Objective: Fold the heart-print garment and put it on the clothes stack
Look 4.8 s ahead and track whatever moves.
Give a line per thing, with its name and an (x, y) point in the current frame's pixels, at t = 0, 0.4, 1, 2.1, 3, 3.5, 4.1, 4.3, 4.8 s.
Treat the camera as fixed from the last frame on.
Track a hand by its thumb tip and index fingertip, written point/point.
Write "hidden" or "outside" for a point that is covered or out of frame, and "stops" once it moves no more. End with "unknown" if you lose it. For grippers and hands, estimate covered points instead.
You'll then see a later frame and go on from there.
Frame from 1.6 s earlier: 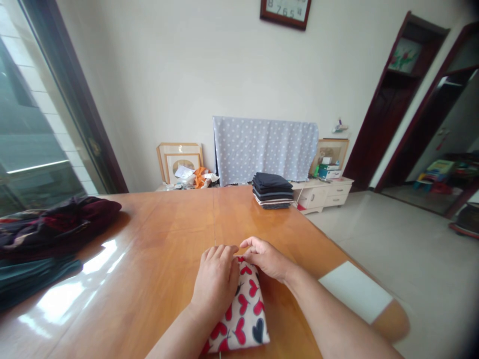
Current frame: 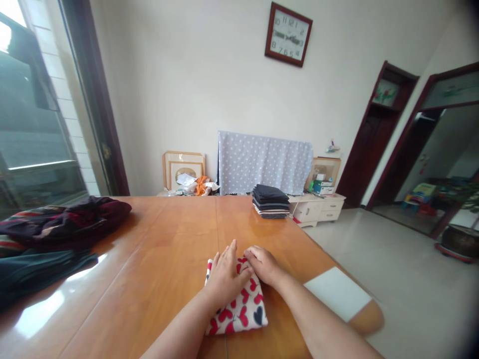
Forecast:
heart-print garment: (241, 301) (233, 295) (232, 300) (232, 310) (245, 253) (243, 260) (250, 257) (251, 259) (254, 291)
left hand: (249, 268)/(238, 242) (206, 235)/(210, 236) (202, 235)/(209, 241) (233, 272)/(229, 263) (231, 244)/(237, 249) (234, 255)/(231, 250) (235, 267)/(237, 250) (235, 259)/(236, 251) (245, 277)/(252, 262)
right hand: (246, 251)/(247, 262) (242, 253)/(245, 263) (231, 276)/(237, 274) (239, 282)/(239, 281) (257, 240)/(251, 243) (258, 257)/(256, 252) (265, 259)/(266, 250) (270, 259)/(270, 249) (271, 263)/(262, 259)

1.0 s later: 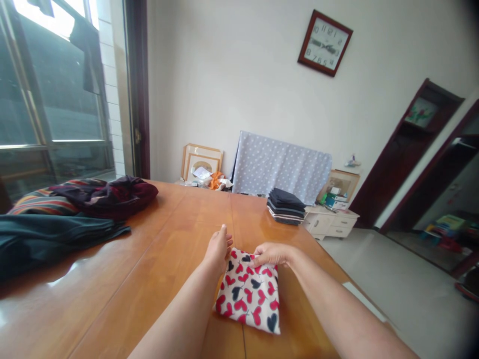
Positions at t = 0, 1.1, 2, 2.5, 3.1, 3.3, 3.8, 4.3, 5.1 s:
heart-print garment: (249, 290) (250, 299) (265, 250) (261, 256) (274, 253) (274, 255) (278, 285) (262, 267) (270, 264)
left hand: (225, 226)/(229, 232) (254, 265)/(248, 257) (254, 239)/(257, 245) (255, 250)/(251, 245) (260, 260)/(261, 245) (262, 252)/(261, 245) (272, 270)/(276, 258) (260, 248)/(257, 244) (255, 241)/(260, 245)
right hand: (250, 269)/(254, 268) (258, 275)/(257, 274) (277, 240)/(270, 242) (276, 256)/(273, 251) (289, 258)/(288, 250) (293, 259)/(292, 250) (294, 263)/(285, 258) (283, 236)/(280, 233) (280, 248)/(272, 246)

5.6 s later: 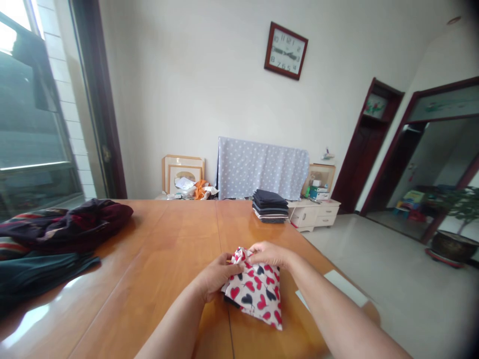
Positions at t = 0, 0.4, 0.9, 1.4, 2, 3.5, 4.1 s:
heart-print garment: (254, 289) (247, 292) (246, 291) (243, 287) (254, 290) (256, 288) (257, 287)
left hand: (246, 268)/(242, 260) (234, 264)/(228, 260) (240, 266)/(236, 264) (227, 259)/(229, 258) (251, 276)/(250, 259) (245, 258)/(242, 265) (246, 275)/(232, 282)
right hand: (250, 265)/(247, 260) (250, 265)/(243, 262) (249, 269)/(241, 254) (237, 280)/(235, 259) (262, 283)/(258, 264) (287, 273)/(275, 268) (285, 277)/(274, 275)

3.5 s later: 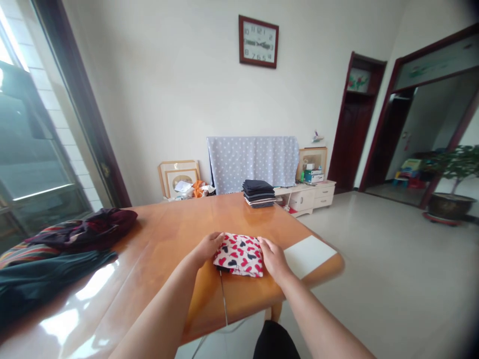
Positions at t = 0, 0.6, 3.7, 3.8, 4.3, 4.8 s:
heart-print garment: (239, 254) (241, 254) (237, 253) (236, 248) (222, 237) (235, 250)
left hand: (228, 233)/(229, 240) (232, 246)/(221, 253) (230, 248)/(223, 253) (229, 245)/(222, 252) (203, 241)/(222, 239) (215, 244)/(228, 246)
right hand: (262, 239)/(256, 239) (262, 243)/(256, 244) (242, 244)/(246, 241) (242, 239)/(246, 237) (231, 224)/(229, 222) (247, 240)/(248, 236)

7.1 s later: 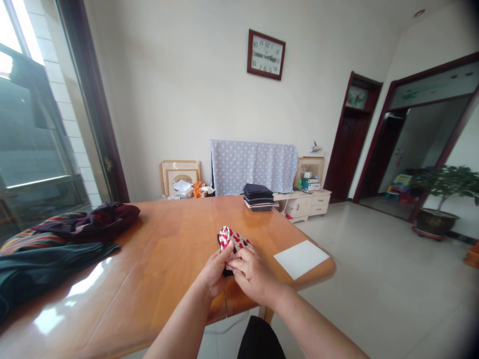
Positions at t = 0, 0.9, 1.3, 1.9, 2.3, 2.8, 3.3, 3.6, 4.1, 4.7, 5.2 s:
heart-print garment: (234, 245) (257, 246) (257, 250) (255, 262) (260, 274) (262, 283) (265, 294) (263, 293) (258, 273) (252, 261) (254, 254)
left hand: (234, 245)/(240, 249) (247, 243)/(249, 244) (247, 244)/(249, 246) (248, 251)/(252, 253) (256, 261)/(261, 261) (257, 268)/(263, 266) (259, 277)/(267, 277) (257, 272)/(265, 272) (245, 256)/(256, 258) (236, 247)/(244, 254) (239, 255)/(240, 250)
right hand: (236, 270)/(225, 268) (274, 238)/(268, 240) (277, 238)/(269, 240) (274, 234)/(273, 232) (262, 235)/(259, 240) (263, 252)/(255, 245) (263, 256)/(272, 263) (263, 241)/(262, 245) (289, 228)/(284, 235) (270, 256)/(269, 260) (271, 248)/(271, 252)

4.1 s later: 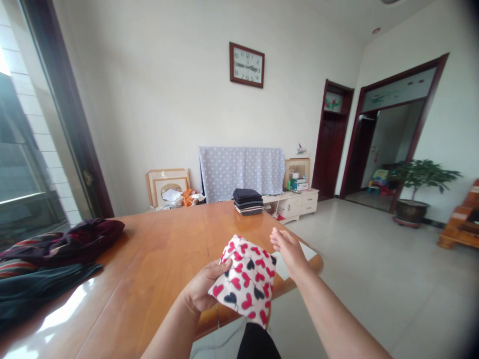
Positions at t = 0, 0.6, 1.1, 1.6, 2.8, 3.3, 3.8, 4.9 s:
heart-print garment: (246, 279) (241, 267) (242, 260) (247, 222) (248, 185) (249, 188) stops
left hand: (233, 262)/(245, 264) (225, 254)/(234, 261) (228, 262)/(228, 258) unknown
right hand: (274, 231)/(272, 238) (258, 260)/(258, 264) (259, 252)/(259, 256) (260, 217)/(259, 220) (255, 186)/(257, 183) unknown

